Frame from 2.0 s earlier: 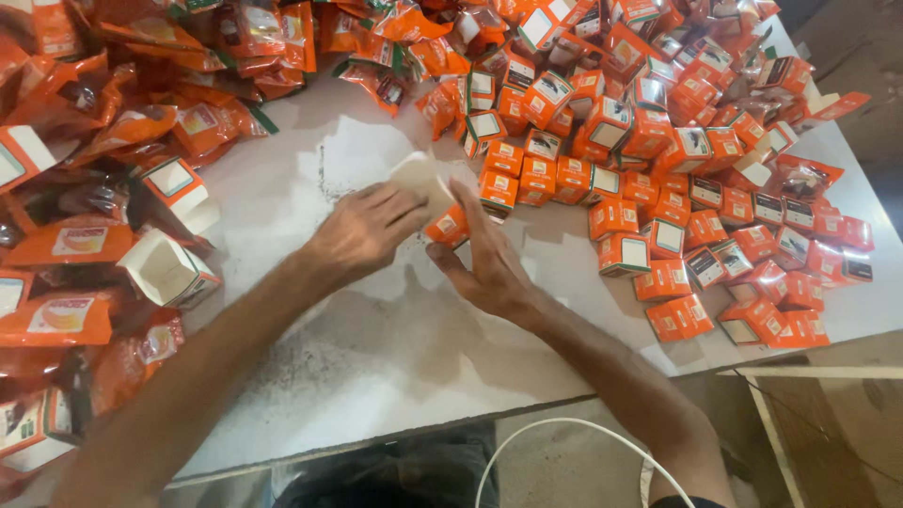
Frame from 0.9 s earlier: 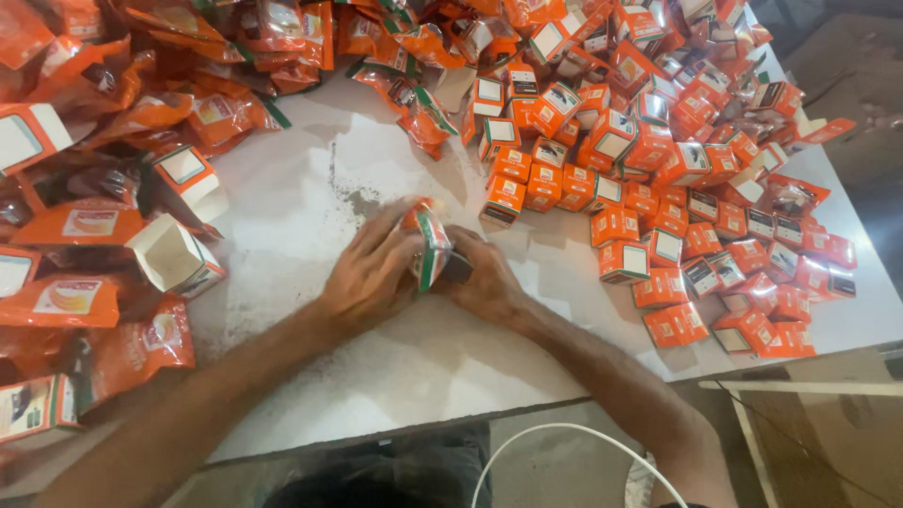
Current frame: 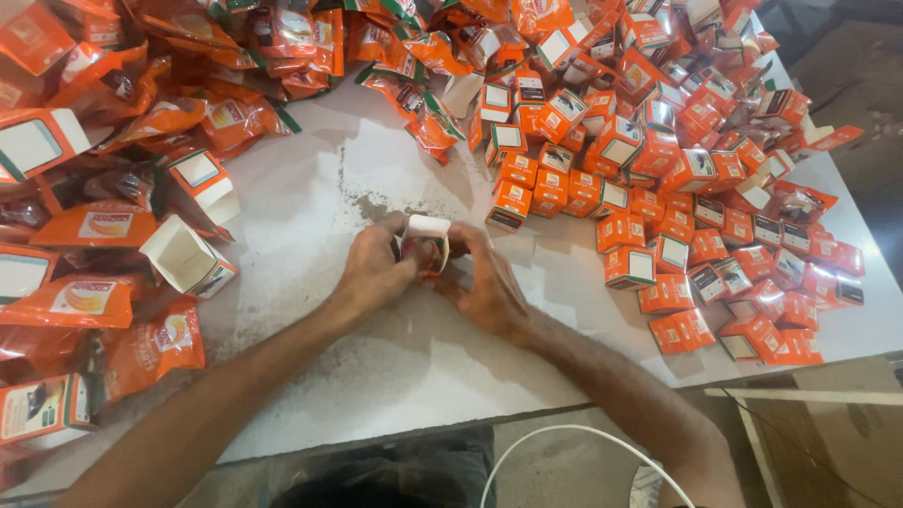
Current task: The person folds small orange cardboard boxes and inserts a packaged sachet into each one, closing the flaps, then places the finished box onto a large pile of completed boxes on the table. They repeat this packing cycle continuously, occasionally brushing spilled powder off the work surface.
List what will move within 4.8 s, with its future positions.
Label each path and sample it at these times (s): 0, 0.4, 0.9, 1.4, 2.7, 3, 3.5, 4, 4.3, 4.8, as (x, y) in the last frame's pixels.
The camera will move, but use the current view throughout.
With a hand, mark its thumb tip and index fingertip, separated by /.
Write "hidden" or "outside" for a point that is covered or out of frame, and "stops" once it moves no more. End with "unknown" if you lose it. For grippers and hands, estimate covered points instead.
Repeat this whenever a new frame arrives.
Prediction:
small orange cardboard box: (427, 248) (420, 252) (427, 268) (428, 262) hidden hidden hidden hidden hidden hidden
small orange cardboard box: (189, 258) (189, 258) (189, 258) (189, 258) (442, 253) (447, 268) (438, 266) (420, 262) (417, 267) (423, 273)
orange sachet: (435, 128) (435, 128) (435, 128) (435, 128) (415, 183) (435, 257) (429, 271) (422, 276) (416, 272) hidden
left hand: (419, 247)/(416, 230) (401, 250)/(419, 240) (424, 287)/(428, 257) (425, 298)/(424, 272) (413, 194)/(420, 157) (418, 294)/(427, 276) (432, 264)/(433, 251) (416, 253)/(406, 245) (401, 252)/(410, 252) (419, 297)/(421, 272)
right hand: (429, 284)/(448, 231) (426, 282)/(427, 248) (431, 285)/(449, 249) (429, 292)/(439, 242) (439, 278)/(451, 232) (434, 290)/(435, 247) (426, 297)/(433, 243) (427, 302)/(427, 259) (433, 298)/(427, 259) (432, 296)/(452, 255)

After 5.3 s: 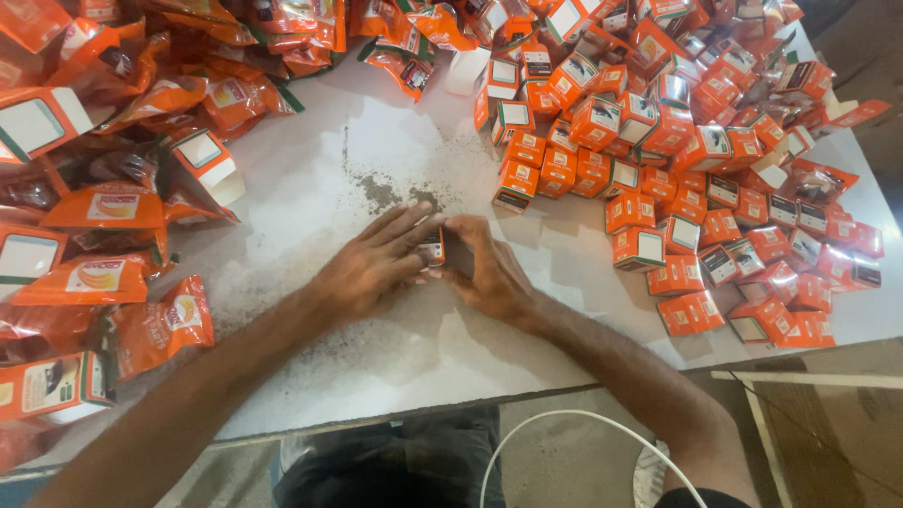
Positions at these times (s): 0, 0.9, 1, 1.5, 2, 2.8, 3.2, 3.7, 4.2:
small orange cardboard box: (207, 162) (454, 206) (451, 209) (444, 237) (446, 245) (426, 243) (427, 246) (436, 246) (441, 247)
orange sachet: (402, 68) (402, 68) (396, 43) (401, 172) (432, 230) (420, 243) (426, 248) hidden hidden
left hand: (421, 277)/(423, 262) (418, 111)/(444, 83) (415, 91)/(441, 51) (396, 198)/(409, 163) (424, 264)/(433, 231) (424, 236)/(429, 223) (422, 239)/(428, 217) (425, 270)/(433, 244) (431, 271)/(422, 260)
right hand: (435, 270)/(457, 218) (453, 234)/(467, 187) (450, 235)/(468, 188) (445, 273)/(455, 226) (432, 277)/(438, 233) (435, 272)/(434, 222) (431, 276)/(442, 244) (432, 269)/(461, 236) (434, 268)/(461, 235)

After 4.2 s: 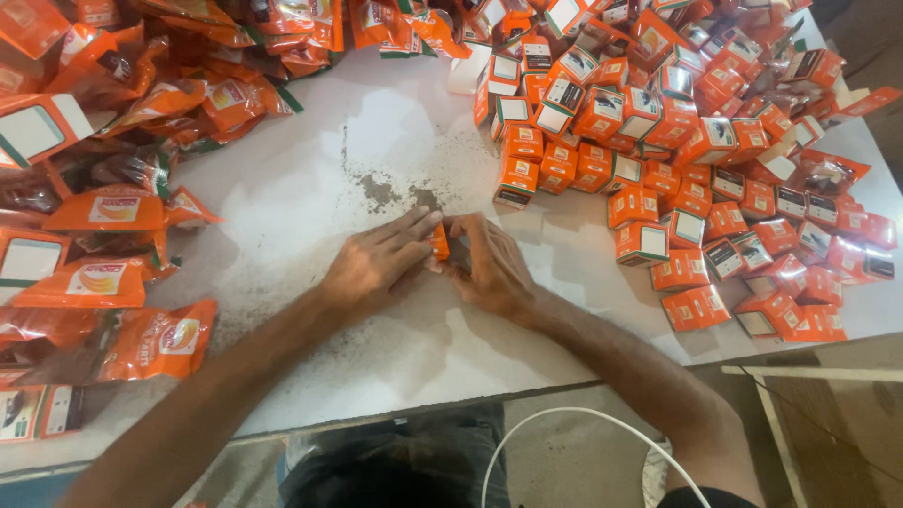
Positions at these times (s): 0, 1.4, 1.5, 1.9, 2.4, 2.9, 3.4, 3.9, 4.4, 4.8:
small orange cardboard box: hidden (420, 236) (422, 243) (453, 217) (459, 254) (445, 238) (432, 234) (432, 240) (440, 241) (465, 207)
orange sachet: (437, 32) (399, 203) (397, 190) (401, 199) (446, 237) (435, 243) (433, 240) hidden hidden hidden
left hand: (428, 267)/(419, 257) (398, 223)/(426, 176) (392, 188)/(407, 143) (394, 200)/(409, 172) (427, 259)/(431, 233) (436, 241)/(443, 222) (429, 232)/(428, 223) (426, 236)/(436, 213) (434, 268)/(429, 248) (444, 229)/(448, 198)
right hand: (432, 265)/(459, 230) (439, 253)/(442, 195) (442, 264)/(443, 218) (463, 246)/(473, 190) (440, 265)/(440, 217) (435, 274)/(446, 219) (439, 267)/(438, 222) (435, 266)/(444, 229) (437, 267)/(459, 222) (466, 226)/(479, 181)

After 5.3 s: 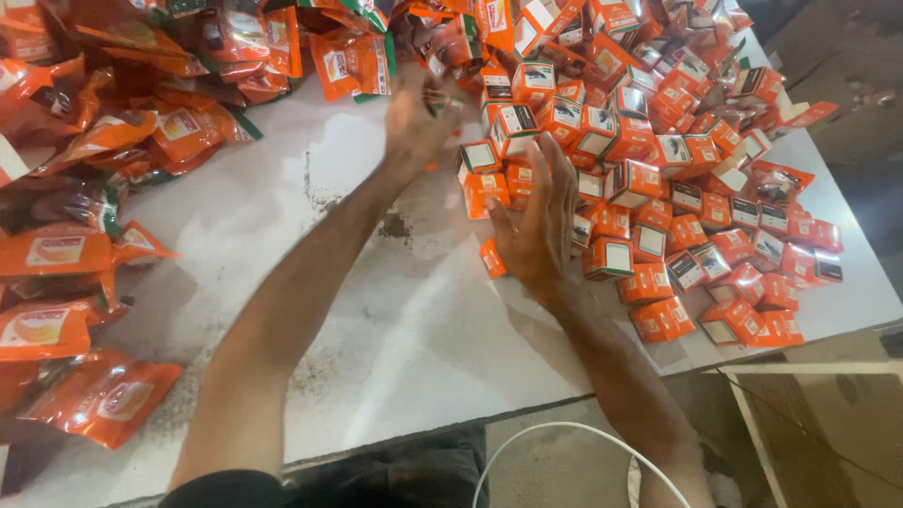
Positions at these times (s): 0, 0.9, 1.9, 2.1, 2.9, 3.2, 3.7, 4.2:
small orange cardboard box: hidden (400, 251) (410, 280) (389, 275) (389, 287) (388, 283) (382, 294) hidden
orange sachet: hidden (360, 159) (390, 268) (385, 282) hidden hidden hidden hidden
left hand: (463, 103)/(441, 73) (374, 164)/(353, 143) (382, 267)/(360, 239) (386, 270)/(393, 250) (384, 305)/(393, 266) (384, 301)/(384, 277) (383, 331)/(376, 315) (367, 306)/(362, 273)
right hand: (494, 199)/(536, 144) (403, 282)/(416, 236) (394, 312)/(405, 249) (391, 315)/(415, 253) (395, 311)/(403, 278) (397, 309)/(416, 268) (390, 320)/(392, 268) (457, 226)/(446, 185)

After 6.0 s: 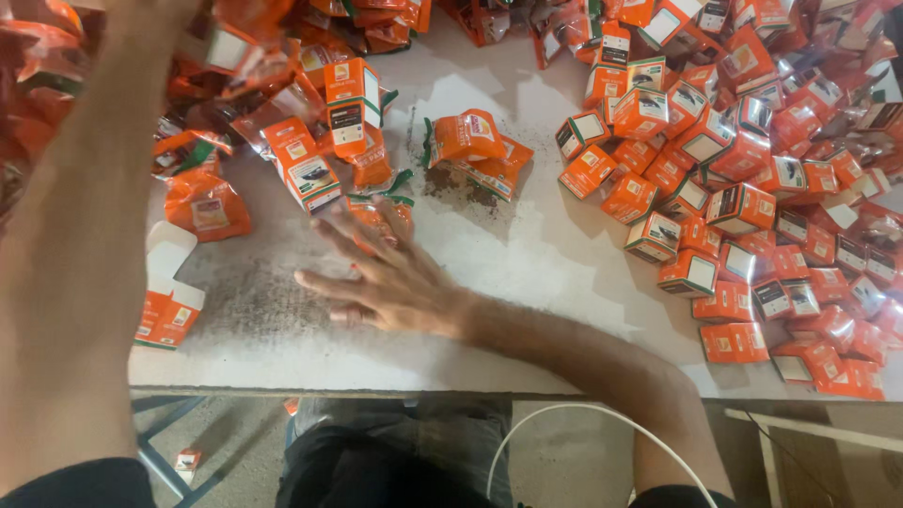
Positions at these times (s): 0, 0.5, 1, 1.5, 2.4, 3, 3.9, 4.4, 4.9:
orange sachet: (498, 165) (499, 165) (493, 161) (525, 149) stops
small orange cardboard box: hidden hidden (448, 111) (457, 96) (486, 245) (472, 240) (452, 236) (464, 242) (542, 189)
orange sachet: hidden hidden hidden hidden (440, 250) (455, 232) (450, 242) hidden hidden
right hand: (329, 325)/(294, 278) (407, 226)/(402, 190) (471, 203)/(530, 110) (467, 123)/(469, 66) (466, 270)/(484, 229) (448, 267)/(464, 221) (451, 268)/(463, 236) (452, 269)/(487, 234) (506, 215)/(547, 175)

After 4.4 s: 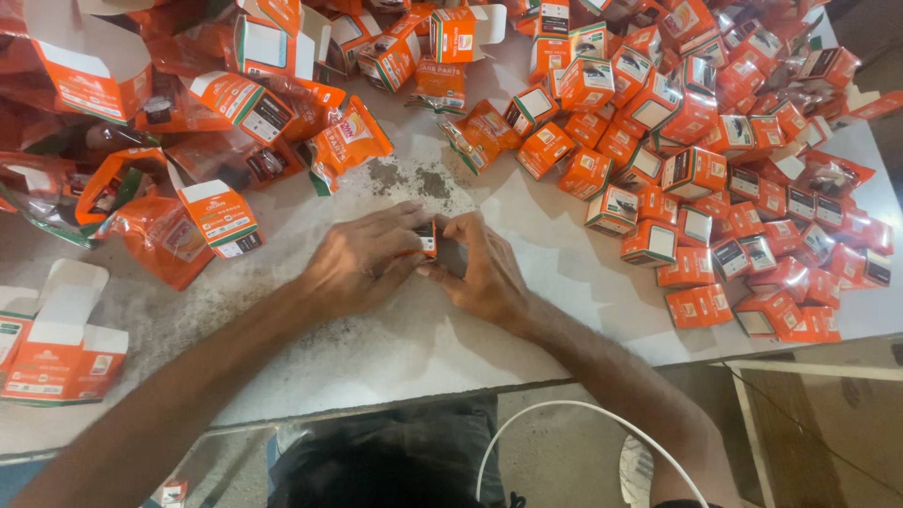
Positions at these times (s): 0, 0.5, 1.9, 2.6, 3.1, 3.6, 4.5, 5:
small orange cardboard box: (430, 241) (505, 177) hidden hidden hidden hidden hidden hidden
small orange cardboard box: hidden hidden (475, 197) (460, 236) (455, 234) (439, 228) (433, 246) (430, 235)
orange sachet: (347, 143) (347, 143) (417, 225) (444, 246) (449, 233) (437, 231) hidden hidden
left hand: (414, 265)/(418, 247) (404, 228)/(399, 193) (409, 255)/(416, 200) (431, 252)/(442, 214) (450, 232)/(456, 210) (433, 217)/(435, 205) (420, 264)/(435, 232) (418, 286)/(416, 257)
right hand: (422, 270)/(454, 229) (471, 208)/(507, 162) (457, 230)/(479, 184) (436, 258)/(450, 216) (439, 266)/(449, 217) (435, 265)/(458, 212) (428, 272)/(458, 232) (432, 263)/(443, 212)

